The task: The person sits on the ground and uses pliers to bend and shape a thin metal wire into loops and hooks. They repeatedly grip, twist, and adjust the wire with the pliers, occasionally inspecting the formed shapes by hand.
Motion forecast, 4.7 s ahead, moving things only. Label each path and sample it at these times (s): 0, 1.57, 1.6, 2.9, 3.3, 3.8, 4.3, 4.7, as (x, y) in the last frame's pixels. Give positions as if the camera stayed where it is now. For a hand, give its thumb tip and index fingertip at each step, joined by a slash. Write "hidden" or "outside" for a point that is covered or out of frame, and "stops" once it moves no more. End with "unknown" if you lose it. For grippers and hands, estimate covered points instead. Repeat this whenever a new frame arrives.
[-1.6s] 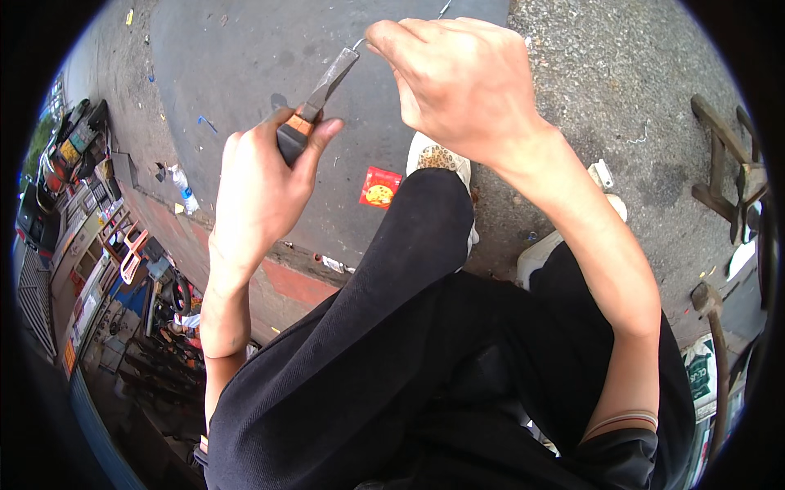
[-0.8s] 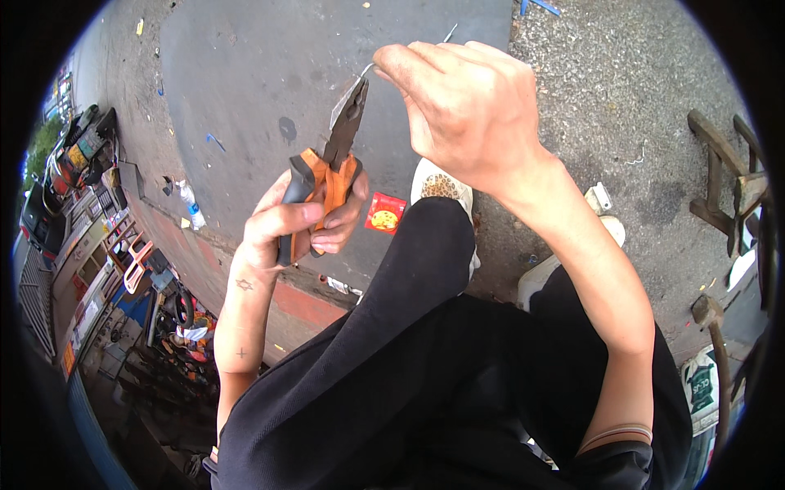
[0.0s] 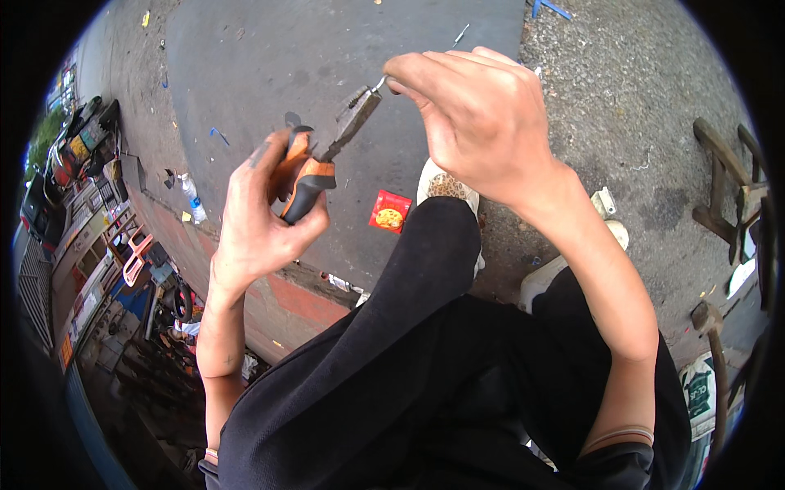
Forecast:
orange and black pliers: (329, 154) (325, 190) (323, 186) (348, 227) (347, 227) (339, 220) (319, 182) (345, 189)
thin bent metal wire: (381, 82) (374, 115) (373, 114) (369, 122) (366, 122) (365, 117) (357, 99) (365, 103)
left hand: (308, 195)/(302, 144) (310, 230)/(313, 188) (304, 221)/(302, 178) (327, 309)/(404, 242) (322, 310)/(399, 266) (342, 268)/(370, 271) (342, 204)/(317, 200) (355, 212)/(336, 179)
right hand: (409, 81)/(393, 72) (408, 116)/(380, 104) (406, 116)/(380, 104) (381, 115)/(361, 109) (379, 119)/(355, 110) (393, 111)/(360, 98) (392, 103)/(375, 98) (389, 100)/(375, 91)

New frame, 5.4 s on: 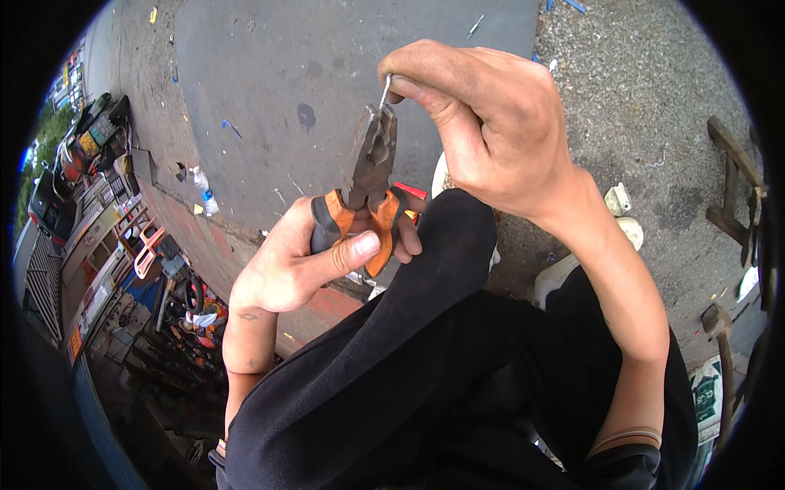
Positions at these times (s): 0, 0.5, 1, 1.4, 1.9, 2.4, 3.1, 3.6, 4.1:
orange and black pliers: (364, 194) (361, 197) (361, 197) (343, 170) (368, 215) (363, 216) (361, 219) (365, 226) (363, 216)
thin bent metal wire: (386, 86) (387, 87) (385, 91) (374, 87) (374, 98) (375, 104) (384, 98) (385, 107) (377, 118)
left hand: (381, 240)/(410, 206) (359, 255)/(400, 238) (357, 221)/(392, 246) (363, 190)/(346, 176) (385, 279)/(427, 235) (366, 291)/(424, 246) (363, 293)/(427, 255) (352, 304)/(430, 251) (354, 289)/(425, 251)
right hand: (404, 80)/(382, 70) (406, 81)/(382, 73) (410, 86)/(385, 75) (403, 87)/(381, 83) (398, 92)/(374, 89) (393, 99)/(375, 96) (394, 92)/(372, 88) (394, 100)/(368, 95) (394, 111)/(373, 104)

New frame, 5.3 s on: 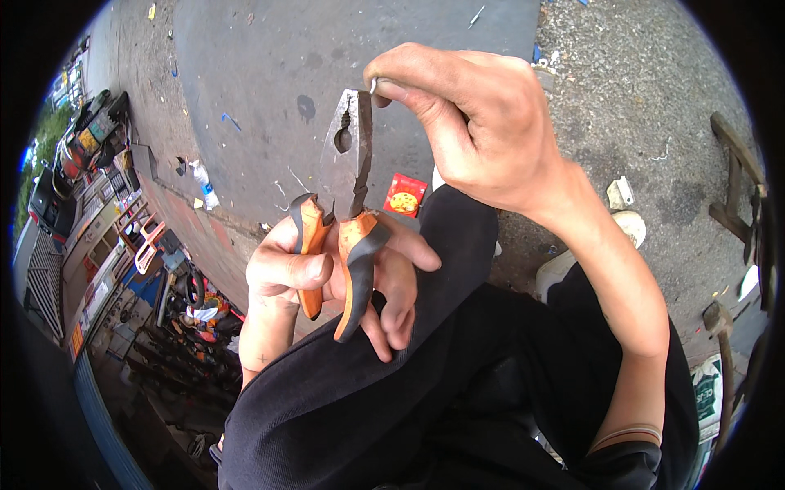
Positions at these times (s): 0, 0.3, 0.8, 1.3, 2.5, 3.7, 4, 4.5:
orange and black pliers: (341, 194) (334, 181) (248, 95) (249, 79) (417, 118) (389, 139) (377, 146) (359, 155)
thin bent metal wire: (374, 86) (392, 57) (368, 72) (362, 45) outside (394, 29) (394, 23) (375, 52)
left hand: (300, 266)/(424, 258) (361, 234)/(392, 185) (363, 92)/(306, 45) (351, 55)/(282, 29) (442, 180)/(447, 123) (414, 226)/(438, 147) (351, 254)/(438, 155) (255, 150)/(421, 180)
right hand: (394, 87)/(370, 76) (407, 54)/(381, 48) (399, 79)/(388, 72) (378, 58)/(376, 54) outside (385, 57)/(368, 33) (389, 51)/(366, 31) (407, 73)/(361, 61)

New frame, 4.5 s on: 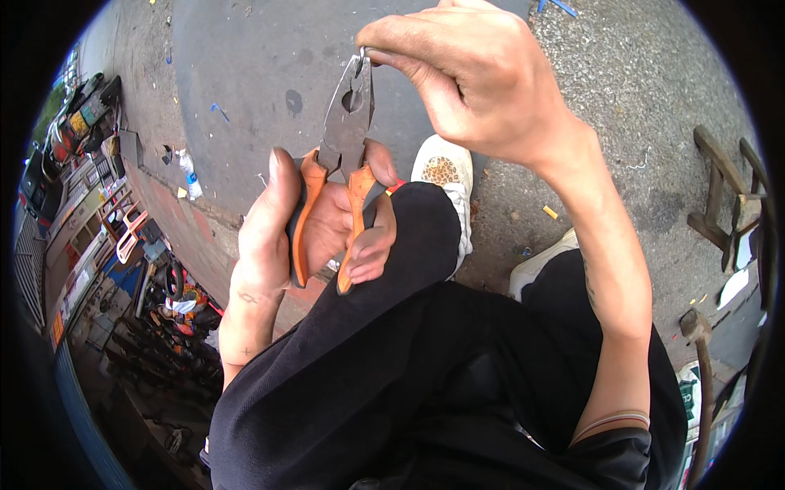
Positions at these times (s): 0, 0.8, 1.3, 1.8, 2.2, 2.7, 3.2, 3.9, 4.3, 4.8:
orange and black pliers: (342, 146) (316, 111) (354, 100) (351, 103) (348, 101) (353, 103) (355, 101) (359, 162) (355, 177) (376, 164)
thin bent metal wire: (363, 54) (365, 49) (417, 78) (400, 73) (397, 70) (401, 70) (403, 72) (410, 133) (416, 142) (418, 121)
left hand: (250, 136)/(397, 172) (339, 146)/(305, 95) (347, 133)/(340, 75) (324, 127)/(339, 80) (330, 125)/(350, 74) (339, 130)/(353, 81) (342, 128)/(356, 79) (370, 194)/(349, 184) (365, 205)/(341, 208) (390, 186)/(372, 190)
right hand: (391, 74)/(350, 62) (411, 75)/(387, 58) (427, 95)/(442, 88) (408, 94)/(411, 85) (410, 88)/(408, 80) (418, 87)/(417, 78) (419, 90)/(420, 82) (435, 129)/(414, 123) (430, 142)/(407, 135) (438, 134)/(432, 119)

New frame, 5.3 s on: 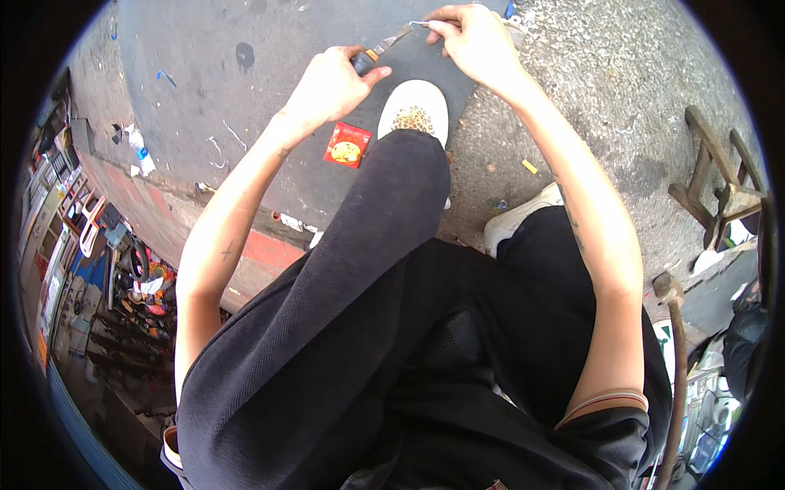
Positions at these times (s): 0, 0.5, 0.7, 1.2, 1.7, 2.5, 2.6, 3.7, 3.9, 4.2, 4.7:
orange and black pliers: (377, 51) (379, 49) (375, 56) (338, 41) (334, 63) (334, 63) (334, 63) (334, 63) (334, 63) (334, 63) (354, 50)
thin bent metal wire: (421, 23) (434, 24) (429, 32) (431, 5) (425, 9) (428, 3) stops
thin metal wire with hooked end: (234, 135) (234, 135) (234, 135) (234, 135) (234, 135) (258, 57) (270, 47) (403, 52) (401, 57) (424, 14) (426, 18)
left hand: (386, 74)/(360, 64) (400, 76)/(378, 61) (391, 86)/(372, 69) (372, 73)/(343, 34) (278, 84)/(267, 84) (256, 66)/(254, 58) (274, 55)/(270, 45) (394, 69)/(385, 54) (390, 63)/(383, 48) (382, 61)/(352, 28) (355, 79)/(331, 60)
right hand: (431, 27)/(426, 23) (443, 22)/(428, 20) (441, 26)/(423, 30) (442, 4)/(426, 3) (435, 11)/(431, 8) (380, 20)/(374, 1) (371, 28)/(366, 3) (428, 44)/(429, 41) (425, 54)/(429, 48) (448, 31)/(450, 26) (446, 35)/(446, 34)

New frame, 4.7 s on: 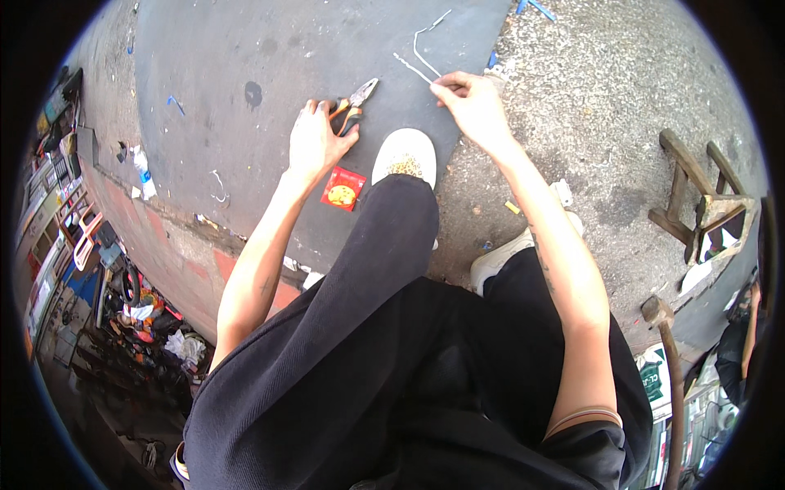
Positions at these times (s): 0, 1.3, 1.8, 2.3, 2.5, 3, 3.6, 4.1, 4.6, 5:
orange and black pliers: (353, 102) (347, 109) (360, 99) (371, 98) (368, 96) (358, 95) (352, 112) stops
thin bent metal wire: (416, 44) (416, 59) (400, 58) (393, 63) (391, 65) (410, 61) (378, 73) (380, 72) (385, 76) (384, 81)
thin metal wire with hooked end: (417, 71) (405, 106) stops
left hand: (352, 126)/(331, 107) (350, 149)/(354, 119) (359, 145)/(371, 101) (356, 138)/(360, 103) (355, 139)/(363, 106) (346, 133)/(346, 107) (350, 69)/(354, 65) (360, 77)/(361, 68) (370, 88)/(369, 76) (368, 92)/(366, 80)
right hand: (434, 87)/(435, 85) (436, 70)/(440, 62) (428, 67)/(424, 61) (417, 73)/(414, 68) (418, 75)/(414, 70) (437, 68)/(431, 62) (406, 77)/(399, 67) (386, 73)/(384, 64) (382, 68)/(378, 64) (377, 76)/(374, 71)

